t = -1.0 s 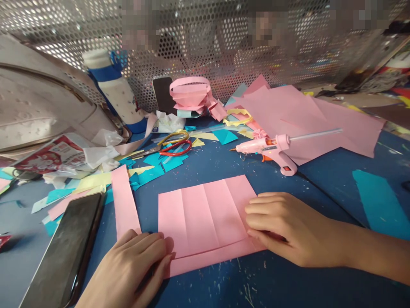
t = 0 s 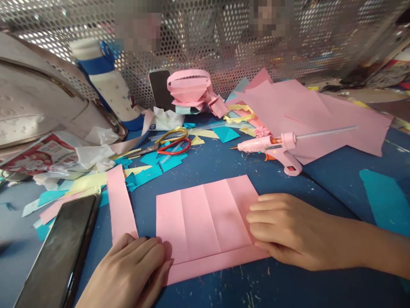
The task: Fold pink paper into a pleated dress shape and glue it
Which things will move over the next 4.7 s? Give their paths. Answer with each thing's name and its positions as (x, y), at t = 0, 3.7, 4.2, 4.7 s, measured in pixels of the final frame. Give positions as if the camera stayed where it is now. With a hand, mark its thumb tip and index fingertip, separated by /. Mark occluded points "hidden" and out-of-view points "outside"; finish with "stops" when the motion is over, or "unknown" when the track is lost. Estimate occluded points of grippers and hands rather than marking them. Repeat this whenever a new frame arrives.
right hand: (259, 240)/(276, 249) outside/(204, 284) outside/(240, 260) (309, 257)/(277, 236)

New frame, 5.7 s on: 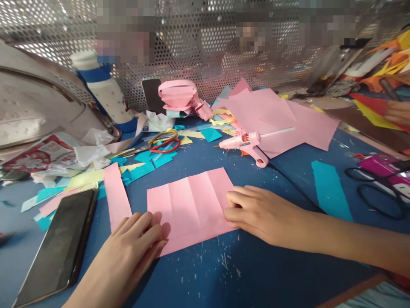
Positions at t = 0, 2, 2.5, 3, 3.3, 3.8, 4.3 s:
creased pink paper sheet: (191, 210) (194, 209) (191, 207) (195, 220) (198, 250) (204, 254) (239, 290)
right hand: (234, 219)/(240, 226) (273, 231)/(254, 222) (217, 234)/(213, 234) (202, 253)/(206, 246) (255, 232)/(261, 240) (238, 231)/(229, 237) (248, 251)/(248, 264)

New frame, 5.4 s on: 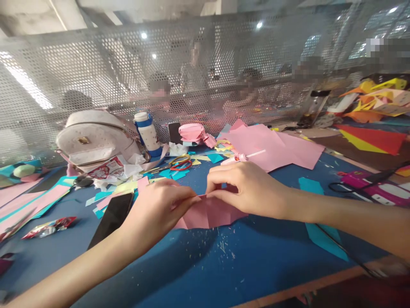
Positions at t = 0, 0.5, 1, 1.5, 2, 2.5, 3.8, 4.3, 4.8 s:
creased pink paper sheet: (208, 214) (207, 248) (200, 193) (196, 212) (194, 211) (190, 199) (209, 224) (209, 230) (209, 233)
left hand: (197, 197)/(191, 210) (160, 221)/(166, 234) (154, 196)/(164, 190) (182, 280)/(187, 240) (170, 262)/(181, 242) (163, 210)/(172, 213) (182, 196)/(183, 192) (184, 198)/(180, 203) (178, 201)/(184, 202)
right hand: (211, 195)/(215, 200) (233, 201)/(245, 206) (236, 175)/(224, 169) (239, 241)/(215, 215) (252, 255)/(225, 214) (207, 201)/(194, 179) (209, 188)/(205, 182) (208, 192)/(218, 199) (220, 190)/(207, 197)

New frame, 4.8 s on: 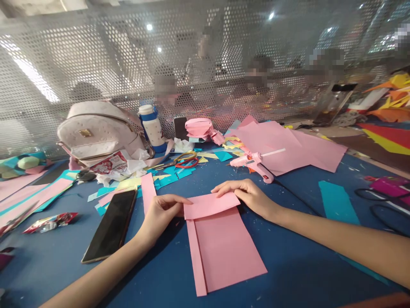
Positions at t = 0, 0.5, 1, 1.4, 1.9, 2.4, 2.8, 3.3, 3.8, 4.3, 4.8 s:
creased pink paper sheet: (221, 241) (218, 245) (223, 245) (225, 244) (226, 238) (224, 231) (222, 224) (219, 220) (233, 230) (184, 172) (175, 178)
left hand: (186, 202)/(192, 204) (186, 202)/(194, 194) (196, 208)/(197, 210) (198, 211)/(194, 218) (200, 214)/(194, 222) (196, 208)/(190, 223) (192, 207)/(187, 222) (191, 202)/(185, 217) (200, 220)/(199, 231) (170, 187)/(173, 185) (188, 201)/(187, 198)
right hand: (233, 192)/(218, 199) (199, 213)/(195, 206) (197, 199)/(200, 208) (196, 200)/(194, 206) (193, 204)/(194, 208) (198, 200)/(200, 203) (207, 190)/(210, 193) (210, 185)/(225, 183) (203, 167)/(210, 180) (209, 190)/(194, 187) (200, 175)/(197, 172)

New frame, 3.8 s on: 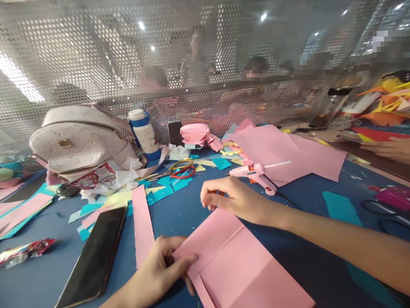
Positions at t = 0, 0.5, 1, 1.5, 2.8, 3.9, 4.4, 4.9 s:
creased pink paper sheet: (238, 267) (179, 192) (169, 200) (195, 241) (198, 237) (206, 264) (204, 245) (189, 198)
left hand: (199, 256)/(198, 267) (162, 211)/(166, 206) (184, 230)/(182, 222) (176, 226)/(188, 220) (170, 225)/(180, 228) (187, 231)/(175, 256) (178, 221)/(169, 246) (146, 214)/(172, 198)
right hand: (201, 192)/(209, 204) (208, 217)/(190, 213) (197, 198)/(194, 191) (201, 205)/(201, 203) (202, 204)/(205, 206) (201, 213)/(209, 216) (203, 202)/(205, 204) (208, 175)/(212, 183)

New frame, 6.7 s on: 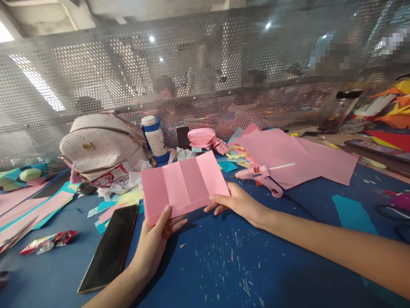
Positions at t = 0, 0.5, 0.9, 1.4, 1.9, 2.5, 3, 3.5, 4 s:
creased pink paper sheet: (184, 187) (179, 191) (190, 199) (227, 239) (216, 230) (207, 227) (216, 233) (217, 230) (206, 231)
left hand: (172, 204)/(173, 195) (175, 205)/(169, 198) (187, 213)/(180, 202) (202, 250)/(215, 239) (213, 290)/(232, 282) (208, 292)/(223, 280) (180, 230)/(187, 218) (180, 224)/(186, 227) (179, 237)/(170, 251)
right hand: (207, 197)/(204, 190) (206, 205)/(204, 197) (215, 221)/(202, 218) (243, 271)/(239, 278) (231, 272)/(234, 275) (225, 275)/(223, 257) (230, 274)/(229, 283) (247, 290)/(245, 283) (247, 254)/(244, 258)

